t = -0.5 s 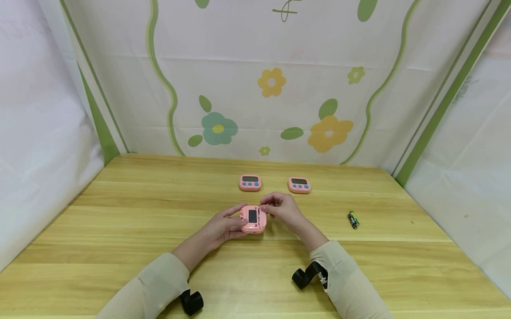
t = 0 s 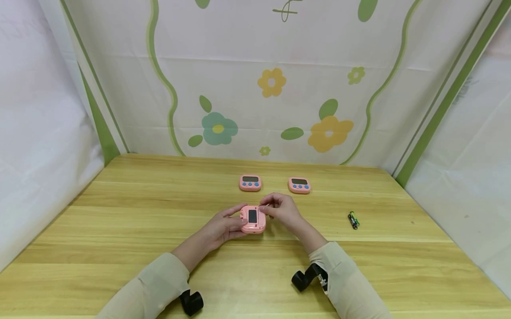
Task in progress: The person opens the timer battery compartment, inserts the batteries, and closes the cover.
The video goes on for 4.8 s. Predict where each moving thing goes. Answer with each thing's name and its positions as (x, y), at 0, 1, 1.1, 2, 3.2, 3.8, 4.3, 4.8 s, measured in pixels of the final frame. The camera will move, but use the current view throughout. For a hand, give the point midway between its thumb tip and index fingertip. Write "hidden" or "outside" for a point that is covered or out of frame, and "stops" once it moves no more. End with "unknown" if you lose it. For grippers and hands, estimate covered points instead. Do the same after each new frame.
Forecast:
right hand: (260, 208) (259, 211) (259, 211) (258, 213) (258, 207) (255, 208) (249, 214) (251, 212)

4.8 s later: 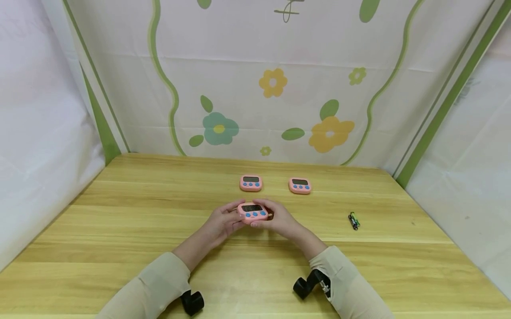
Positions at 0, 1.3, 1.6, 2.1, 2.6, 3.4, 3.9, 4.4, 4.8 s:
pink digital timer: (253, 212) (251, 209) (251, 209) (243, 204) (225, 185) (209, 177) stops
left hand: (244, 210) (248, 210) (248, 211) (242, 205) (223, 188) (204, 177) (200, 180) stops
right hand: (252, 213) (255, 211) (255, 211) (259, 205) (262, 208) stops

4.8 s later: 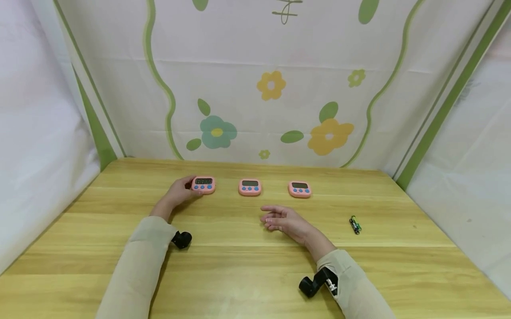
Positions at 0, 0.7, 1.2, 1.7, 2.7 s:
left hand: (196, 184) (195, 184) (194, 184) (194, 183) (240, 177)

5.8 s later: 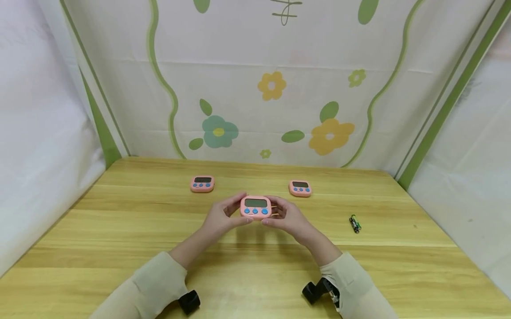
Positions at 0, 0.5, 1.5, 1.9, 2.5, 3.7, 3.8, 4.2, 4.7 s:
pink digital timer: (255, 206) (256, 214) (253, 213) (254, 211) (257, 215) (257, 226) stops
pink battery cover: hidden hidden hidden hidden (266, 215) (267, 226) stops
left hand: (249, 207) (251, 214) (252, 213) (249, 211) (248, 213) (252, 223) stops
right hand: (262, 210) (262, 216) (257, 217) (261, 208) (264, 209) (262, 221) stops

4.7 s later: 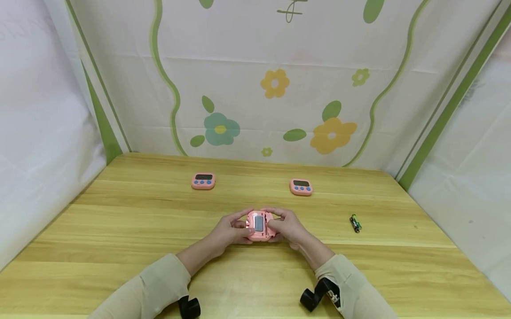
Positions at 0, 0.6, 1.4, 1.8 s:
pink battery cover: (271, 224) (270, 218) (280, 215) (304, 202)
right hand: (265, 220) (267, 214) (284, 208) (310, 199)

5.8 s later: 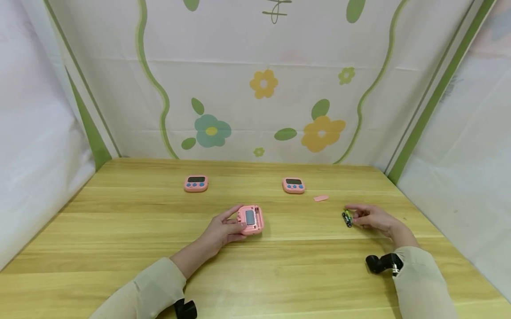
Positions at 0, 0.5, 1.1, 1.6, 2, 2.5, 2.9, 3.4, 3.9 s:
green and yellow battery: (349, 217) (350, 216) (351, 213) (346, 204) (329, 201) (303, 201) (291, 202) (278, 208) (280, 208)
right hand: (351, 215) (351, 218) (351, 215) (348, 206) (329, 200) (303, 199) (289, 197) (278, 206) (278, 209)

